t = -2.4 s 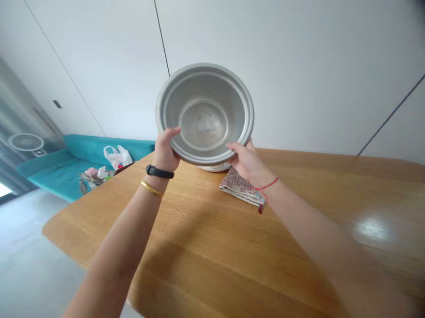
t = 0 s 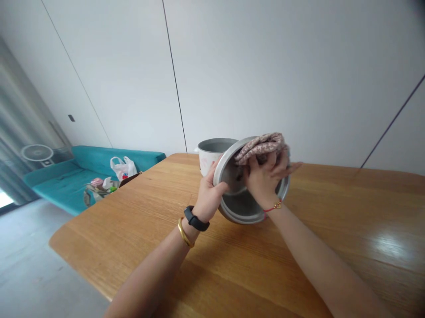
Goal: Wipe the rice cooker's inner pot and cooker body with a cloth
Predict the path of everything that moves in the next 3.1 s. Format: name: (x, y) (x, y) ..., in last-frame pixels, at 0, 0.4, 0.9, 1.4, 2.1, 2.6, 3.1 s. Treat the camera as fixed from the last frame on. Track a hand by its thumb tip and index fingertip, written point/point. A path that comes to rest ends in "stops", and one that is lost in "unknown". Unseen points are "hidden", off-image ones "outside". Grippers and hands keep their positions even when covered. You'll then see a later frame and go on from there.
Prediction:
silver metal inner pot: (250, 180) (217, 156) (247, 179) (235, 166) (221, 152) (238, 165) (228, 166)
checkered cloth: (264, 148) (249, 158) (237, 167) (229, 199) (270, 148) (282, 151) (267, 150)
left hand: (229, 187)/(230, 164) (206, 172)/(203, 149) (223, 185)/(234, 161) unknown
right hand: (242, 167)/(245, 153) (250, 167)/(249, 149) (241, 172)/(234, 161) (217, 189)/(214, 184) (263, 149)/(264, 142) (270, 155)/(275, 148) (262, 154)/(263, 146)

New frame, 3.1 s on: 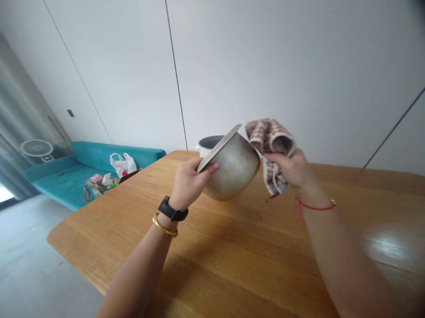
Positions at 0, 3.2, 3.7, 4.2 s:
silver metal inner pot: (230, 164) (240, 194) (227, 148) (207, 149)
checkered cloth: (271, 148) (273, 162) (249, 177) (234, 187)
left hand: (217, 165)/(208, 176) (211, 158)/(223, 167) (182, 159)/(198, 143) (220, 173)/(208, 180)
right hand: (266, 153)/(267, 145) (278, 157)/(264, 153) unknown

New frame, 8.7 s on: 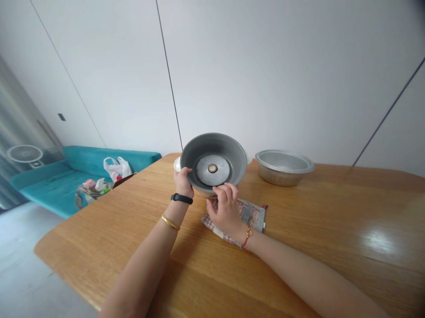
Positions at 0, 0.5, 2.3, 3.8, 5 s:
checkered cloth: (240, 218) (228, 228) (200, 158) (221, 150) (215, 172)
white rice cooker body: (213, 164) (208, 164) (229, 167) (222, 168) (222, 166)
left hand: (191, 167)/(188, 161) (187, 168)/(181, 159) (204, 168)/(197, 158) (200, 172)/(192, 155) (202, 173)/(193, 158)
right hand: (211, 200)/(211, 189) (215, 214)/(222, 204) (199, 168)/(193, 159) (222, 159)/(220, 149) (215, 177)/(226, 164)

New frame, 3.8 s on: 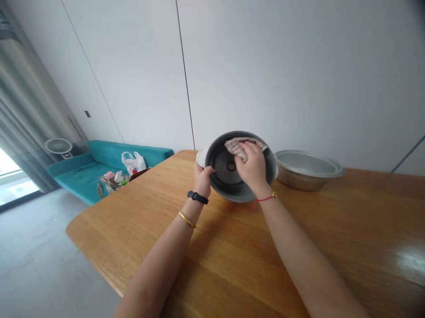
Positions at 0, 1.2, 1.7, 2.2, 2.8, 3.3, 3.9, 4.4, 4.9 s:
checkered cloth: (242, 147) (231, 170) (221, 178) (226, 149) (213, 148) (257, 151) (270, 173) (255, 170) (222, 180)
white rice cooker body: (238, 166) (238, 164) (240, 166) (240, 165) (240, 163) (237, 164) (230, 161) (237, 162) (236, 162)
right hand: (238, 157)/(236, 146) (229, 176)/(241, 162) (216, 173)/(210, 175) (228, 156)/(230, 133) (219, 165)/(205, 151) (263, 154)/(265, 138) (270, 168)/(266, 156) (244, 177)/(244, 179) (208, 185)/(212, 180)

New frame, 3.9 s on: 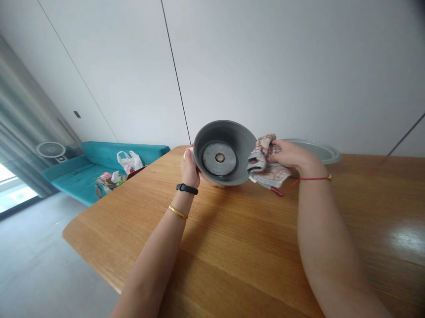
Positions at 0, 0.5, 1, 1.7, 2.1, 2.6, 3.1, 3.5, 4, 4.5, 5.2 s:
checkered cloth: (265, 164) (250, 162) (217, 174) (230, 166) (229, 161) (226, 156) (220, 151) (219, 149) (232, 143) (224, 173) (257, 167)
white rice cooker body: (224, 154) (231, 155) (230, 155) (238, 154) (233, 157) (231, 158) (227, 160) (225, 161) (222, 162) (227, 155) (229, 162)
left hand: (187, 148)/(195, 145) (193, 148)/(199, 145) (191, 147)/(198, 146) (205, 150)/(207, 149) (204, 152)/(205, 153) (203, 152)/(204, 152) (201, 149)/(201, 151) (200, 149)/(200, 151) (201, 148)/(200, 141) (219, 144)/(210, 156) (213, 153)/(205, 156)
right hand: (265, 158)/(261, 147) (240, 169)/(239, 172) (202, 180)/(207, 175) (231, 175)/(230, 171) (232, 174)/(230, 169) (232, 172)/(227, 166) (227, 166)/(222, 160) (226, 164)/(220, 157) (227, 163)/(222, 147) (211, 192)/(208, 176) (231, 169)/(234, 160)

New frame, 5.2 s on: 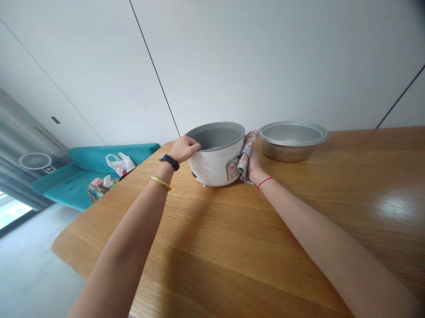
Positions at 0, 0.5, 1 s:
checkered cloth: (246, 155) (236, 159) (225, 163)
left hand: (198, 147)/(189, 150) (203, 141)/(197, 152) (205, 121)/(203, 129)

